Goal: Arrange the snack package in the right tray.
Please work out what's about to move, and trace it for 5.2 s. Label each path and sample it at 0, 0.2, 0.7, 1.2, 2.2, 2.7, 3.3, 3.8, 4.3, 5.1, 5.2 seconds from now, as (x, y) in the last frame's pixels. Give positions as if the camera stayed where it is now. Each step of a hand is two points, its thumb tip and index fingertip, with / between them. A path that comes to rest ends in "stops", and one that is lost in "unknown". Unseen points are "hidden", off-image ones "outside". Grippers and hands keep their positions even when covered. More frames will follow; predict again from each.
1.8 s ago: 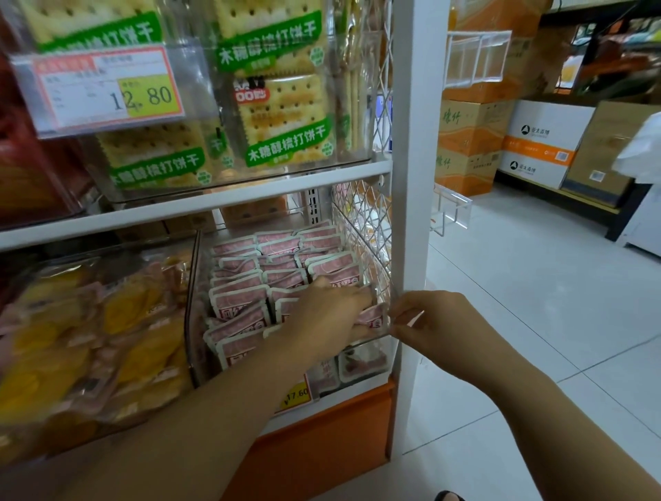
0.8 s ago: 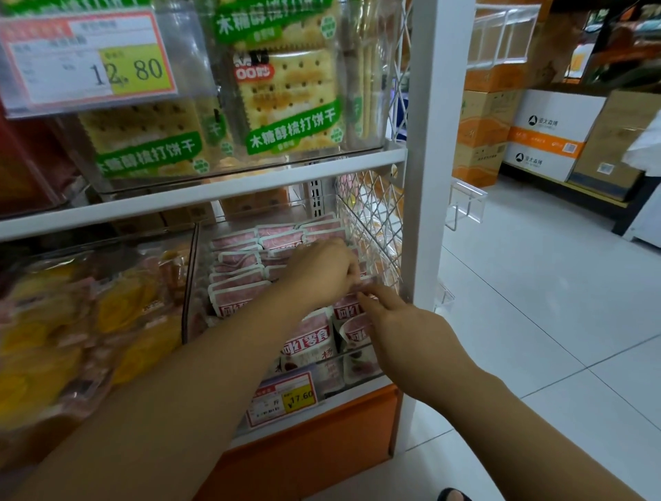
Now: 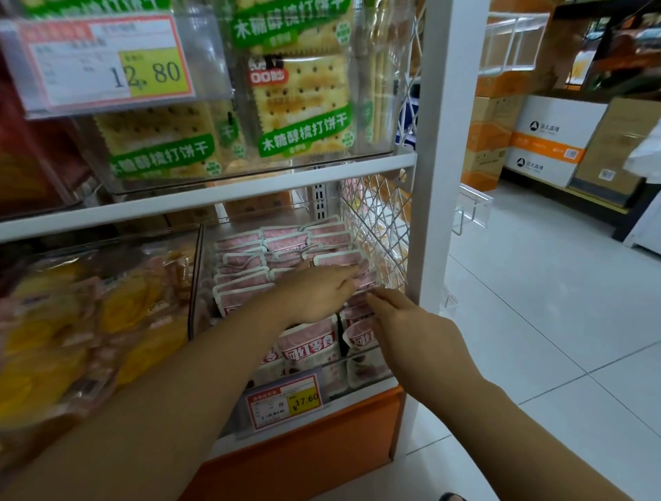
left hand: (358, 278)/(365, 259) (327, 240)/(334, 229) (329, 239)/(333, 252) (336, 238)/(345, 240) (221, 285)/(235, 266) (219, 287)/(233, 270) (174, 268)/(189, 257) (179, 270)/(194, 256) (175, 271)/(190, 257) (199, 280)/(210, 266) (198, 280)/(210, 267)
right hand: (373, 324)/(357, 282) (368, 323)/(357, 286) (361, 313)/(351, 285) (361, 316)/(352, 283) (276, 262)/(285, 257) (302, 255)/(301, 263) (237, 266)/(238, 263) (237, 264)/(230, 264) (232, 257)/(226, 254) (235, 295)/(228, 286) (237, 294)/(232, 284)

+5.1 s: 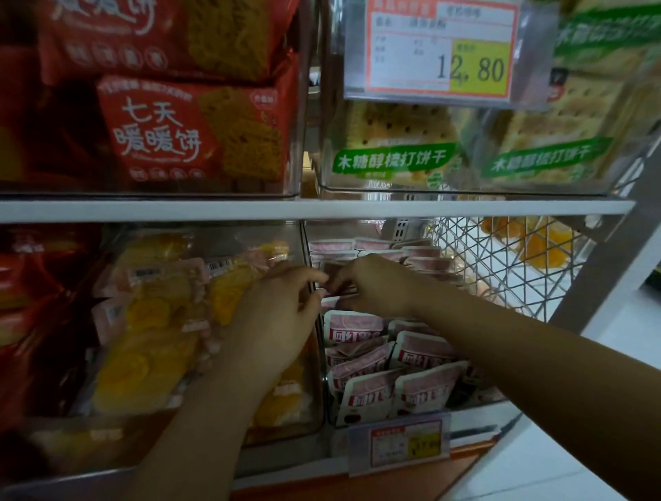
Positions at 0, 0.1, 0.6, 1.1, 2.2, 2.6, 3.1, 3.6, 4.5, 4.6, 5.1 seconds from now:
left hand: (321, 286)/(330, 272) (320, 286)/(330, 273) (320, 285)/(331, 272) (320, 284)/(330, 273) (319, 284)/(329, 274) (343, 292)/(355, 279) (370, 356)/(376, 364) (396, 305)/(397, 308) (399, 308)/(390, 318) (403, 306)/(395, 312) (391, 283)/(395, 282)
right hand: (336, 305)/(325, 293) (337, 304)/(330, 292) (347, 294)/(346, 290) (346, 326)/(348, 322) (349, 381)/(365, 363) (436, 337)/(423, 328) (450, 386)/(449, 388) (441, 355)/(427, 361) (431, 324)/(433, 343) (432, 325)/(417, 332) (428, 321)/(414, 328)

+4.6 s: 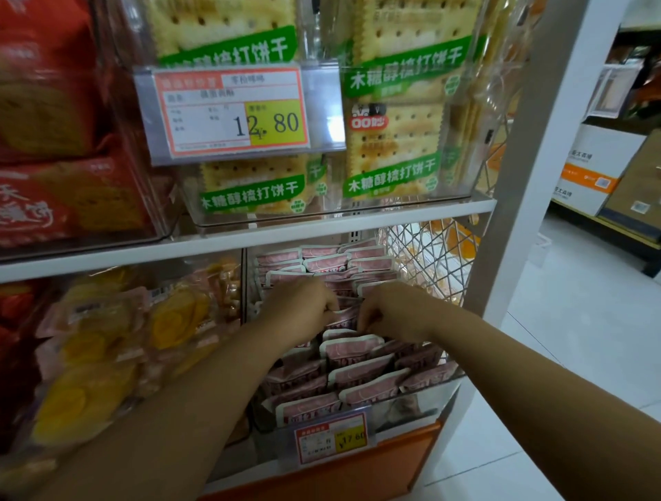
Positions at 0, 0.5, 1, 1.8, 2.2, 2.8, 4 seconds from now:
left hand: (340, 309)/(334, 315) (330, 287)/(336, 286) (322, 293)/(318, 305) (309, 281)/(303, 279) (319, 282)/(306, 286) (320, 267)/(327, 251) (319, 368)/(317, 309)
right hand: (365, 324)/(353, 332) (361, 320)/(350, 328) (357, 317)/(348, 320) (367, 285)/(377, 299) (365, 284)/(374, 293) (364, 284)/(368, 288) (343, 334)/(339, 293)

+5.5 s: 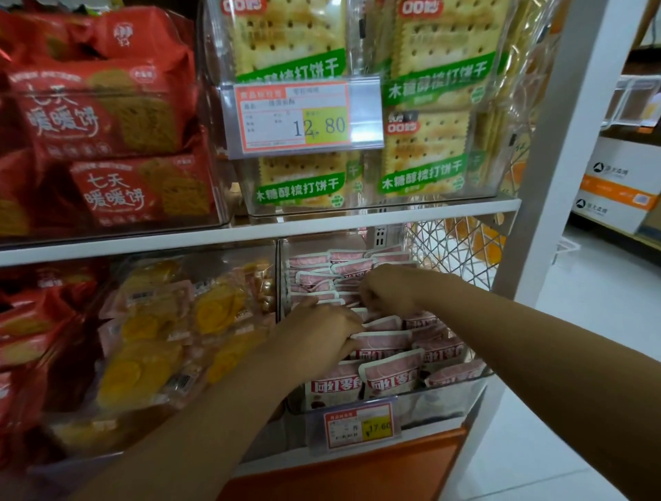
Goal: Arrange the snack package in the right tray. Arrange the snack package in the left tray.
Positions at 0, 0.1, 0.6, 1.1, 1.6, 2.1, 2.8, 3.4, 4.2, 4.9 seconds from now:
clear and orange dried mango packet: (137, 372) (137, 372) (137, 372) (137, 372) (137, 372) (137, 372) (137, 372) (137, 372) (41, 349) outside
clear and orange dried mango packet: hidden hidden hidden hidden hidden hidden hidden hidden (26, 423) (109, 377)
left hand: (365, 337)/(366, 329) (364, 338)/(364, 330) (365, 343)/(359, 338) (368, 342)/(365, 334) (366, 341)/(361, 335) (369, 343)/(382, 314) (267, 376)/(287, 361) (57, 470)/(98, 443) (0, 407)/outside outside
right hand: (372, 302)/(373, 309) (371, 298)/(373, 306) (368, 309)/(358, 311) (380, 304)/(372, 310) (382, 307)/(374, 313) (406, 346)/(385, 327) (374, 374)/(360, 350) (180, 405)/(164, 366) (76, 331)/(52, 308) (142, 406)/(129, 333)

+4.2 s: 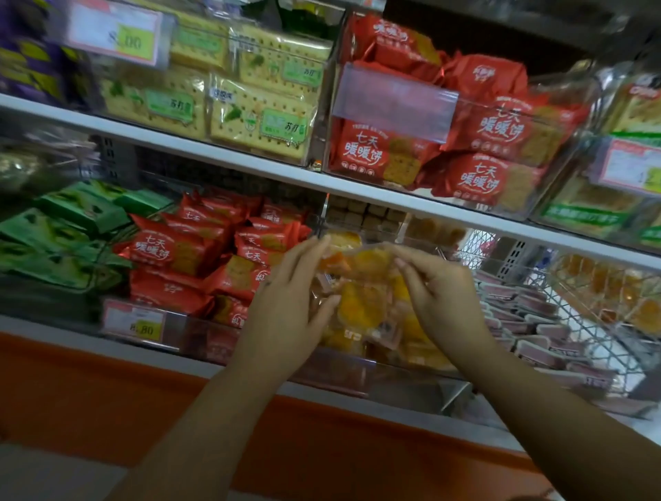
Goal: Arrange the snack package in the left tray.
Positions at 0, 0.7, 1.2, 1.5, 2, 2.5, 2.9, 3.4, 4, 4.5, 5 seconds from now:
clear and orange dried mango packet: (359, 262) (294, 265) (291, 271) (327, 288) (344, 300) hidden hidden hidden hidden hidden hidden
clear and orange dried mango packet: (362, 307) (363, 300) (388, 266) (366, 305) (357, 292) (340, 329) (349, 340) stops
clear and orange dried mango packet: (351, 275) (351, 275) (351, 275) (351, 275) (351, 275) (351, 275) (351, 275) (347, 300) (407, 297) (338, 318) (347, 317)
left hand: (339, 291)/(333, 231) (290, 266)/(294, 251) (280, 259)/(292, 248) (323, 271)/(343, 276) (337, 297)/(338, 256) (344, 314)/(349, 297) (346, 309)/(347, 300) (333, 332)/(356, 332) (330, 337)/(339, 335) (294, 294)/(323, 277) (343, 311)/(342, 296)
right hand: (397, 259)/(383, 238) (365, 332)/(356, 275) (433, 252)/(415, 239) (403, 265)/(388, 258) (365, 282)/(370, 265) (337, 339)/(337, 331) (387, 278)/(376, 269) (359, 329)/(347, 276) (429, 295)/(420, 287) (343, 342)/(337, 318) (379, 313)/(362, 294)

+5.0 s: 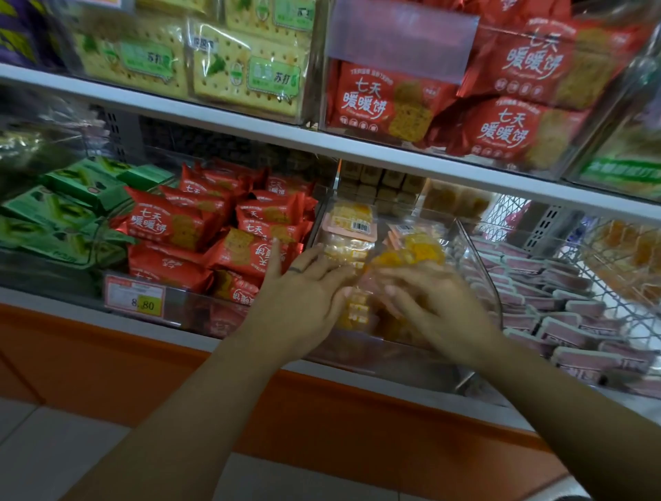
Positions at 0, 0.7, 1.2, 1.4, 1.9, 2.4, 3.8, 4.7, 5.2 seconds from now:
clear and orange dried mango packet: (418, 253) (399, 283) (398, 290) (408, 305) (422, 280) (422, 280) (422, 280) hidden hidden
clear and orange dried mango packet: (351, 221) (351, 221) (351, 221) (351, 221) (351, 221) (351, 221) (352, 222) (439, 285) (372, 305)
left hand: (346, 286)/(348, 270) (346, 305)/(342, 308) (344, 298)/(346, 304) (346, 296)/(344, 305) (345, 294)/(342, 306) (348, 294)/(350, 300) (347, 298)/(349, 277) (337, 312)/(340, 294) (362, 314)/(342, 234)
right hand: (384, 287)/(368, 267) (378, 286)/(365, 267) (382, 296)/(370, 266) (367, 299)/(361, 282) (358, 278)/(362, 256) (343, 289)/(339, 264) (358, 247)/(352, 214) (486, 249)/(483, 241) (385, 273)/(378, 258)

